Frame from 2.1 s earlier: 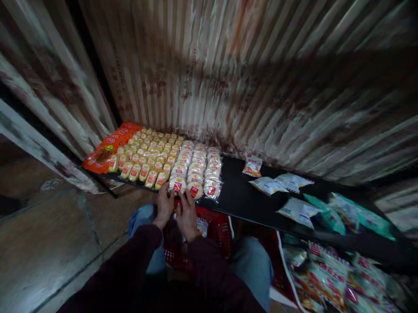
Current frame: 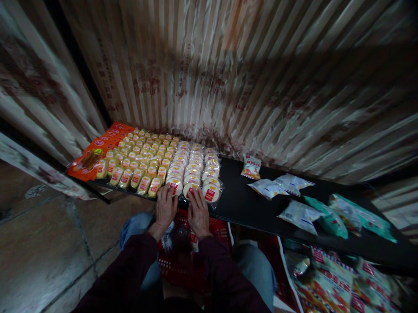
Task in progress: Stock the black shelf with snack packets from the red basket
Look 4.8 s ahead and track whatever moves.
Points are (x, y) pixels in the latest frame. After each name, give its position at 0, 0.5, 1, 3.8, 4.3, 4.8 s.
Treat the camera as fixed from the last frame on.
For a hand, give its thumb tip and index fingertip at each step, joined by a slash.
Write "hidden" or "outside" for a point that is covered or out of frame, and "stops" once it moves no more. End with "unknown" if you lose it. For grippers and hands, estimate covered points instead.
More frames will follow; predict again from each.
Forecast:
left hand: (176, 196)/(175, 186) (175, 200)/(173, 189) (172, 207)/(172, 195) (190, 249)/(194, 240) (186, 241)/(186, 237) (187, 237)/(186, 236)
right hand: (193, 206)/(188, 192) (193, 206)/(188, 193) (192, 221)/(187, 206) (189, 241)/(188, 237) (187, 248)/(185, 241) (191, 248)/(190, 238)

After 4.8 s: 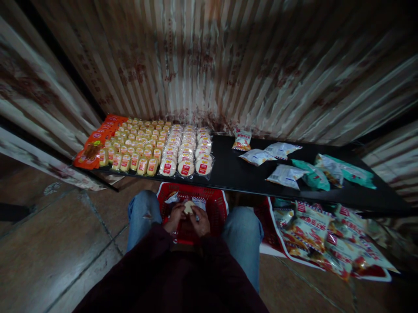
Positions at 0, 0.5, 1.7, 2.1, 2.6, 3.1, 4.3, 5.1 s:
round white cake packet with red label: (189, 208) (190, 210) (198, 213) (199, 211) (198, 212) (195, 209) (192, 215) (200, 212)
left hand: (187, 207)/(187, 206) (187, 211)/(186, 211) (191, 212)/(192, 209) (194, 210)/(193, 206) (192, 213)/(193, 209) (198, 213)/(197, 209) (189, 208)/(192, 210) (195, 219)/(197, 216)
right hand: (192, 214)/(190, 208) (189, 221)/(190, 207) (205, 212)/(201, 207) (207, 209)/(202, 206) (207, 212)/(202, 207) (206, 212)/(196, 205) (199, 216)/(198, 212) (202, 215)/(198, 213)

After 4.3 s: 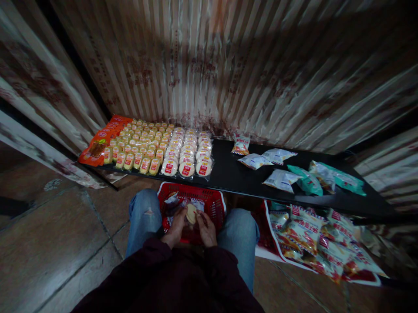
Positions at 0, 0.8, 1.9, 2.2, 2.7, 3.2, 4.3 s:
round white cake packet with red label: (191, 214) (199, 211) (202, 190) (204, 182) (205, 178) (204, 174) (205, 172)
left hand: (189, 206)/(191, 209) (193, 217)/(196, 215) (196, 198)/(199, 188) (197, 191)/(201, 180) (199, 187)/(202, 174) (198, 194)/(205, 181) (198, 190)/(205, 179)
right hand: (198, 214)/(196, 211) (201, 214)/(197, 212) (209, 190)/(209, 185) (209, 182)/(210, 178) (211, 176)/(210, 173) (211, 174)/(216, 168) (207, 171)/(216, 165)

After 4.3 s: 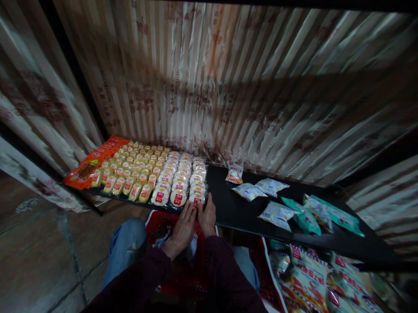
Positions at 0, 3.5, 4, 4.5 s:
left hand: (189, 223)/(197, 209) (173, 252)/(171, 245) stops
right hand: (200, 201)/(209, 194) (184, 259)/(183, 250) (183, 257)/(183, 252) (181, 256)/(184, 246)

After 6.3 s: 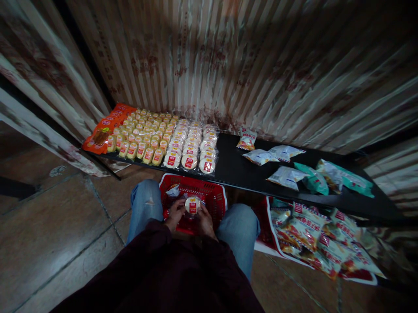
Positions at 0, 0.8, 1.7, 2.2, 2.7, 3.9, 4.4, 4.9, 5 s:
round white cake packet with red label: (207, 165) (207, 165) (207, 165) (207, 165) (207, 165) (209, 163) (208, 160) (209, 157) (209, 155)
round white cake packet with red label: (193, 205) (192, 202) (194, 193) (194, 181) (192, 170) (191, 165) (192, 164) (192, 161) (192, 161)
left hand: (188, 206)/(186, 202) (187, 206)/(187, 201) (185, 196)/(187, 192) (185, 184)/(188, 181) (184, 172)/(185, 168) (192, 171)/(193, 164) (192, 169)/(194, 162) (191, 168)/(196, 159) (191, 168)/(196, 159)
right hand: (198, 207)/(196, 201) (196, 205)/(196, 200) (199, 198)/(199, 193) (200, 186)/(200, 182) (198, 173)/(199, 169) (207, 169)/(208, 161) (205, 163)/(206, 155) stops

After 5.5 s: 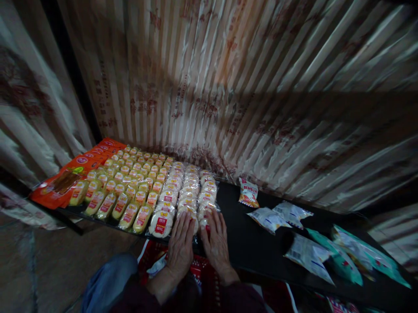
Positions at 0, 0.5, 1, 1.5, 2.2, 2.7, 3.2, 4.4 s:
round white cake packet with red label: (209, 218) (206, 216) (206, 217) (205, 223) (205, 228) stops
left hand: (187, 235)/(195, 220) (190, 236)/(198, 220) (189, 235)/(197, 220) (191, 235)/(198, 220) (198, 238)/(199, 219) (200, 239)/(200, 219) (206, 241)/(205, 223) (203, 239)/(204, 221)
right hand: (203, 228)/(205, 212) (203, 225)/(204, 210) (203, 225)/(206, 210) (204, 225)/(209, 210) (211, 218)/(215, 208) (214, 215)/(219, 206) (221, 197)/(220, 192) (224, 196)/(222, 192)

